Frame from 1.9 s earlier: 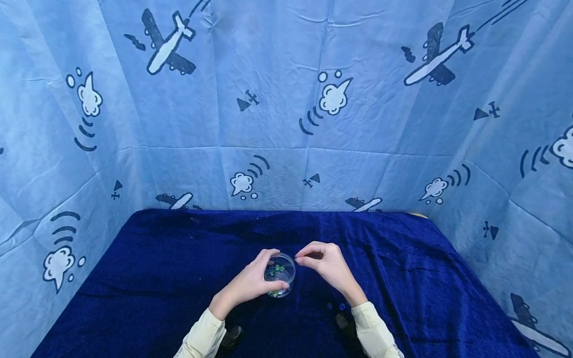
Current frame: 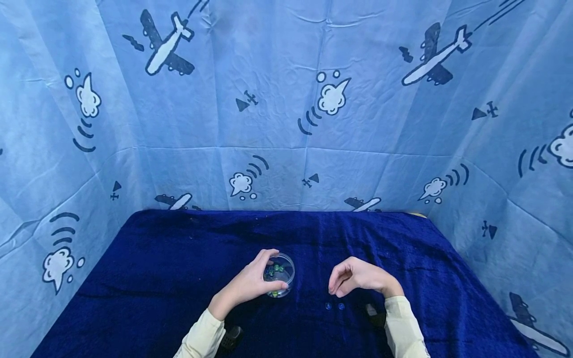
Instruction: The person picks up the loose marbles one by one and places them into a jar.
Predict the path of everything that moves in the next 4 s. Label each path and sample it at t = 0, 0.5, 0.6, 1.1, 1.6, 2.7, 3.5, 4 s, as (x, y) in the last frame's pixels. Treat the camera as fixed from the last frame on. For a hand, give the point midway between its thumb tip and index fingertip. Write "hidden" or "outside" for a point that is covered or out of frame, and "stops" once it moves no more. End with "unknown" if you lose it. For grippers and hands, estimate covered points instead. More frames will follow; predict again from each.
blue glass marble: (341, 306) (341, 306) (341, 306) (341, 306) (343, 307) (328, 278) (304, 263) (292, 262)
right hand: (344, 290) (352, 301) (352, 302) (353, 303) (354, 305) (339, 276) (316, 261) (304, 259)

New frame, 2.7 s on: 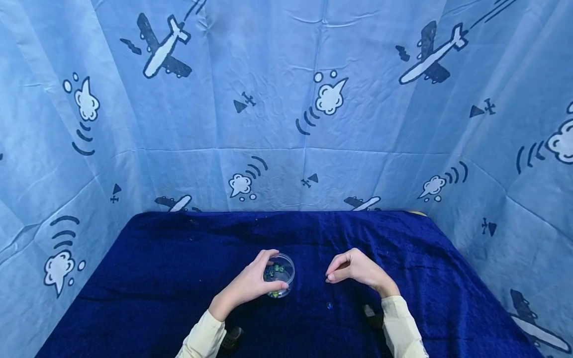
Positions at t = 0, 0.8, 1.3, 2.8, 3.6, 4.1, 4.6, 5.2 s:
blue glass marble: (328, 277) (303, 263) (292, 262) (283, 268) (283, 267) (283, 267) (283, 267) hidden
right hand: (338, 276) (315, 261) (303, 259) (294, 265) (295, 265) (294, 264) (294, 264) (298, 255)

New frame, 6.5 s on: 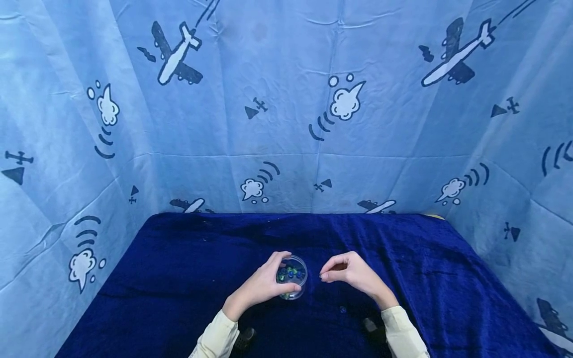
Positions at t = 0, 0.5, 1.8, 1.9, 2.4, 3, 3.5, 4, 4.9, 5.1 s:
blue-green glass marble: (343, 309) (343, 309) (337, 316) (336, 315) (334, 309) (333, 299) (329, 285) (311, 282) (294, 279) (292, 280)
right hand: (332, 275) (349, 299) (348, 315) (348, 314) (347, 307) (345, 295) (340, 282) (323, 279) (305, 276) (302, 276)

